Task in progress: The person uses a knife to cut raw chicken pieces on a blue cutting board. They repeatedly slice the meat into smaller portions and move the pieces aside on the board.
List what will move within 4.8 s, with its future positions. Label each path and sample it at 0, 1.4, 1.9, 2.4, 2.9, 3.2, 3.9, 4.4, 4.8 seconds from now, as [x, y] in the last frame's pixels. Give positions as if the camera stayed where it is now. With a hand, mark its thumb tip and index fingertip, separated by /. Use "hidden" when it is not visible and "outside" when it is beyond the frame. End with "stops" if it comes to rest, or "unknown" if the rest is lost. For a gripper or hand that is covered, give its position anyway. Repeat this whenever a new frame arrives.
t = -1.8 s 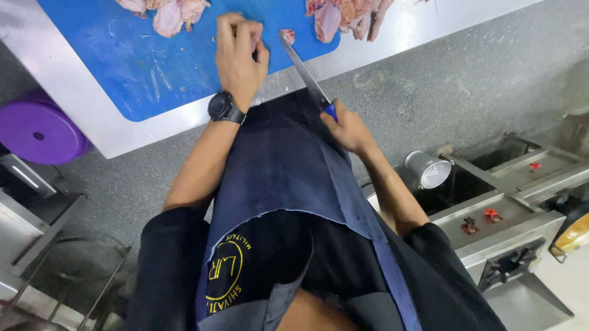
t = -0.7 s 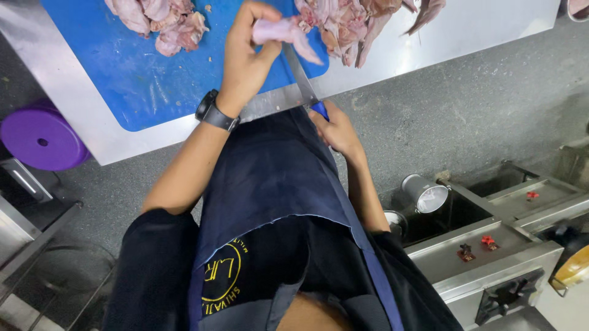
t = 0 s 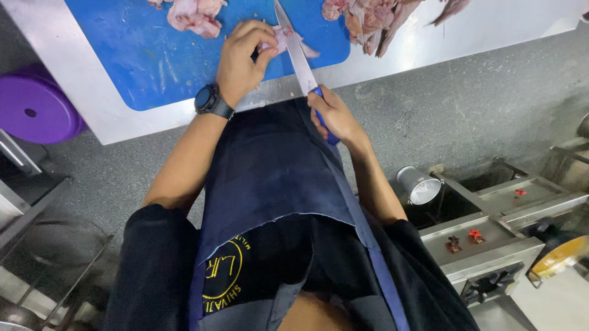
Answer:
blue-handled knife: [305, 74] [313, 83] [322, 60] [313, 83] [369, 42] [313, 51] [291, 39] [298, 82] [310, 86]
raw chicken wing section with tip: [282, 42] [272, 35] [182, 0] [171, 19] stops
raw chicken wing with meaty drumette: hidden hidden hidden outside [282, 30] [273, 26] [280, 37] [278, 50] [260, 31]
left hand: [274, 48]/[271, 43] [272, 46]/[270, 28] [190, 6]/outside outside [260, 27]/[238, 12] [273, 30]/[257, 10] [270, 49]/[264, 38] [269, 47]/[267, 39] [265, 39]/[256, 37]
right hand: [307, 89]/[308, 99] [322, 113]/[332, 113] [324, 93]/[330, 95] [316, 104]/[323, 100] [358, 77]/[357, 84] [318, 86]/[319, 90] [301, 74]/[314, 71] [295, 89]/[310, 79] [314, 112]/[324, 111]

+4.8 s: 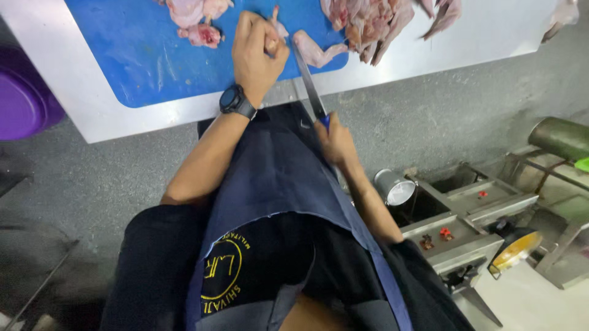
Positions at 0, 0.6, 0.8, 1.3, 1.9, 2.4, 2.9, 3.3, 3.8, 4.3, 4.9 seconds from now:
blue-handled knife: [313, 92] [321, 76] [324, 77] [324, 72] [307, 68] [303, 54] [301, 60] [321, 63] [309, 71] [321, 73] [302, 53]
raw chicken wing with meaty drumette: [274, 35] [276, 48] [285, 49] [295, 43] [292, 42] [297, 40] [296, 55] [297, 44] [294, 47] [301, 60] [299, 56]
left hand: [278, 43]/[270, 41] [284, 54]/[281, 40] [298, 51]/[283, 39] [310, 43]/[302, 33] [292, 49]/[290, 39] [294, 51]/[291, 47] [294, 46]/[289, 42] [289, 55]/[285, 46] [287, 54]/[285, 42] [296, 63]/[297, 48] [296, 61]/[298, 53]
right hand: [316, 117]/[325, 116] [320, 103]/[322, 107] [322, 103]/[322, 108] [321, 100]/[321, 105] [312, 99]/[322, 97] [303, 89]/[316, 82] [302, 89]/[313, 78] [323, 91]/[329, 90] [313, 100]/[320, 98] [325, 100]/[333, 99] [302, 89]/[313, 85]

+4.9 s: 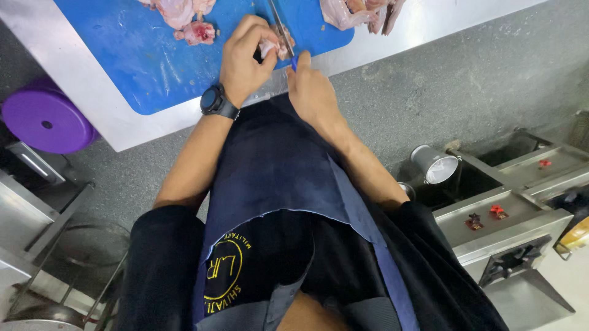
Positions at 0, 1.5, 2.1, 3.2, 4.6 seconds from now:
blue-handled knife: [285, 39] [307, 60] [297, 69] [310, 53] [290, 66]
raw chicken wing with meaty drumette: [276, 44] [280, 37] [279, 46] [257, 40] [272, 52]
left hand: [275, 50]/[273, 42] [285, 56]/[275, 32] [275, 42]/[267, 34] [253, 46]/[252, 24] [272, 58]/[266, 59]
right hand: [291, 77]/[304, 70] [309, 90]/[316, 83] [306, 100]/[319, 86] [313, 83]/[322, 89] [301, 89]/[312, 78]

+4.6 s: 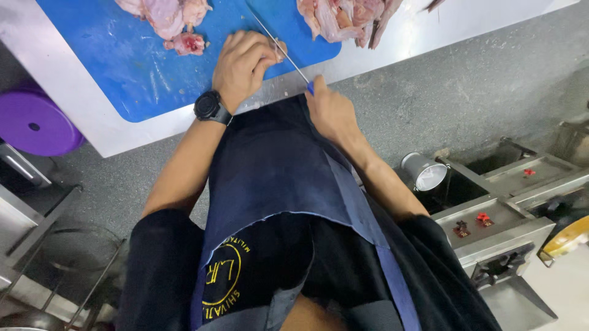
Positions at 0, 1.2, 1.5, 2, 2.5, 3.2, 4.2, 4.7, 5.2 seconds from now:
blue-handled knife: [294, 64] [391, 36] [400, 40] [315, 57] [311, 50] [283, 22] [294, 46] [320, 64] [281, 13]
raw chicken wing with meaty drumette: [277, 50] [215, 16] [195, 5] stops
bent raw chicken wing section: [332, 27] [332, 27] outside [287, 8] [272, 19] [276, 22] [267, 19] [273, 25] [286, 53]
left hand: [277, 55]/[271, 55] outside [334, 18]/outside [279, 16]/[267, 28] [270, 44]/[267, 24] [264, 34]/[264, 33] [266, 33]/[265, 31] [267, 36]/[259, 21] [274, 74]/[279, 56]
right hand: [304, 88]/[315, 78] [373, 53]/[369, 61] [376, 58]/[373, 65] [324, 86]/[332, 86] [319, 80]/[328, 79] [300, 52]/[311, 44] [301, 74]/[314, 70] [328, 95]/[331, 94] [319, 44]/outside

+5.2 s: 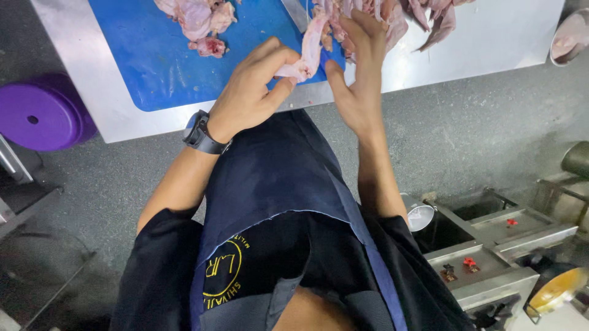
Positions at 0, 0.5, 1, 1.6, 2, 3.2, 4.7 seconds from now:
blue-handled knife: [302, 23] [302, 23] [302, 23] [302, 23] [313, 30] [304, 86] [307, 94]
bent raw chicken wing section: [308, 53] [302, 76] [296, 72] [297, 61] [285, 62] [292, 58] hidden
left hand: [290, 79]/[296, 64] [289, 69]/[296, 60] [331, 78]/[305, 67] [321, 56]/[301, 50] [295, 66]/[286, 60] [281, 63]/[278, 60] [365, 37]/[389, 19]
right hand: [329, 60]/[342, 15] [305, 100]/[311, 98] [311, 99]/[300, 93] [315, 83]/[299, 67] [318, 78]/[327, 51] [305, 106]/[315, 101] [303, 113]/[309, 112]

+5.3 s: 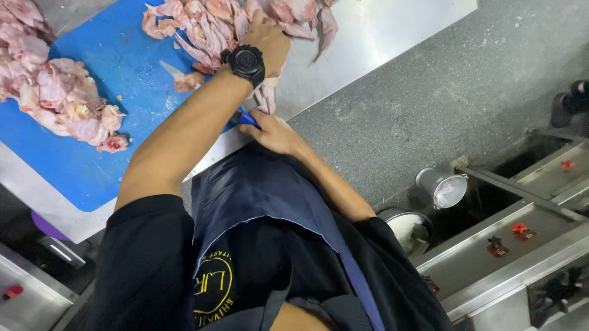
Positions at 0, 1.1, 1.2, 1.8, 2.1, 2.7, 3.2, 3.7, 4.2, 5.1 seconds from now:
blue-handled knife: [237, 113] [258, 65] [266, 80] [248, 83] [240, 94] [235, 91] [250, 107] [242, 94] [240, 90] [274, 92]
whole raw chicken wing: [269, 85] [208, 79] [209, 86] [230, 81] [225, 81] [230, 82] [231, 86] [234, 82] [236, 80] [236, 97]
left hand: [275, 54]/[276, 49] [214, 112]/[210, 98] [212, 117]/[210, 100] [213, 103]/[228, 92] [220, 109]/[215, 98] [219, 100]/[217, 97] [220, 99]/[217, 95] [224, 100]/[221, 98] [225, 100]/[221, 97] [234, 105]/[234, 84]
right hand: [243, 129]/[249, 125] [279, 81]/[272, 92] [282, 98]/[282, 104] [275, 110]/[281, 110] [269, 114]/[278, 109] [265, 112]/[275, 103] [267, 117]/[276, 106] [267, 119]/[279, 111] [260, 116]/[271, 106] [284, 116]/[289, 122]

